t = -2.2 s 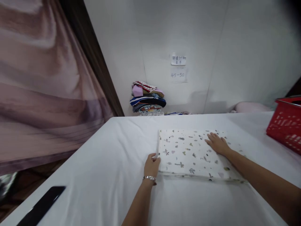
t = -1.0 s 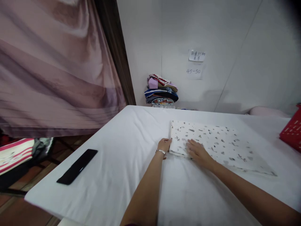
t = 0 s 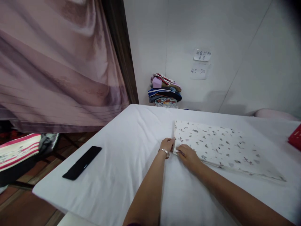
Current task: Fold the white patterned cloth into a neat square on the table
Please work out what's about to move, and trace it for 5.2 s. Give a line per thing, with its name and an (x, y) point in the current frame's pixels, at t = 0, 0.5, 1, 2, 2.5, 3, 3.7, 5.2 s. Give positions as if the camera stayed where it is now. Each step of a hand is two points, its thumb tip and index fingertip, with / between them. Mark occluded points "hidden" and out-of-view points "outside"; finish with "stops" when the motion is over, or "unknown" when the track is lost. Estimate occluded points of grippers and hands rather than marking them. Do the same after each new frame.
white patterned cloth: (217, 146) (214, 144) (216, 144) (238, 147) (245, 146) (242, 147) (210, 148) (217, 154)
left hand: (175, 140)/(173, 140) (175, 143)/(172, 139) (181, 135)/(180, 138) (248, 149)/(244, 144) (235, 148)/(227, 141) (227, 148)/(216, 140) (192, 136)/(192, 130) (211, 170)/(213, 164)
right hand: (178, 153)/(175, 151) (199, 147)/(198, 140) (202, 146)/(202, 140) (253, 143)/(239, 146) (255, 142)/(251, 138) unknown

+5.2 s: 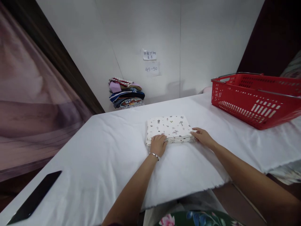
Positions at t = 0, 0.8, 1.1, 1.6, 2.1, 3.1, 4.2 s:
left hand: (167, 142)/(168, 137) (162, 140)/(164, 138) (156, 140)/(158, 139) (147, 142)/(147, 142) (149, 144)/(149, 144) stops
right hand: (192, 132)/(191, 130) (193, 138)/(188, 134) (194, 138)/(189, 136) (184, 138)/(181, 135) (152, 141)/(151, 142) (152, 139)/(153, 142) (151, 144)/(152, 144)

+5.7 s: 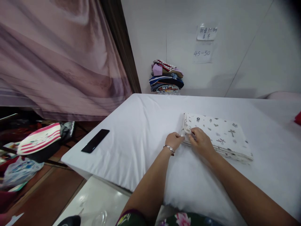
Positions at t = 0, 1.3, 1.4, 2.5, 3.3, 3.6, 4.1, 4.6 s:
left hand: (183, 138)/(182, 140) (181, 135)/(180, 136) (181, 134)/(180, 135) (191, 141)/(191, 142) (189, 141)/(191, 140) (187, 140)/(190, 140) (186, 142)/(191, 142) (187, 144)/(192, 141)
right hand: (189, 136)/(189, 136) (216, 150)/(210, 143) (230, 155)/(223, 147) (222, 148)/(213, 143) (225, 147)/(217, 144) (226, 151)/(217, 146) (229, 156)/(220, 149) (256, 158)/(248, 155)

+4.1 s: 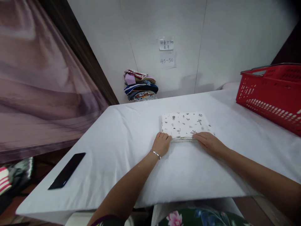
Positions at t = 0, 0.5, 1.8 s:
right hand: (201, 141)/(193, 137) (217, 137)/(213, 136) (205, 130)/(203, 122)

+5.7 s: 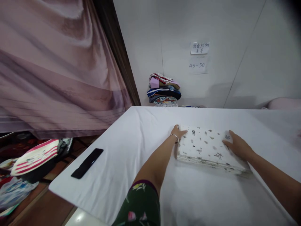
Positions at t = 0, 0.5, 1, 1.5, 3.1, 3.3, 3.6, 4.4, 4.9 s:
white patterned cloth: (209, 148) (210, 147) (210, 147) (209, 146) (224, 152) (225, 154) (224, 153) (222, 151) (223, 150)
left hand: (186, 131)/(177, 126) (182, 155)/(185, 153) (182, 155)/(182, 156) (180, 157)/(182, 157) (210, 169)/(200, 163) (214, 171)/(206, 168) (186, 146)/(183, 140) (184, 141)/(187, 138) (184, 141)/(186, 137)

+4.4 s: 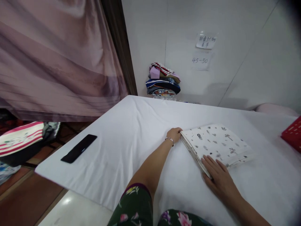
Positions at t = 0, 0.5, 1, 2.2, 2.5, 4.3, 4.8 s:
left hand: (180, 133)/(183, 132) (180, 133)/(182, 131) (183, 135)/(188, 136) (203, 144)/(204, 137) (205, 147)/(203, 137) (191, 143)/(184, 137) (195, 148)/(187, 137)

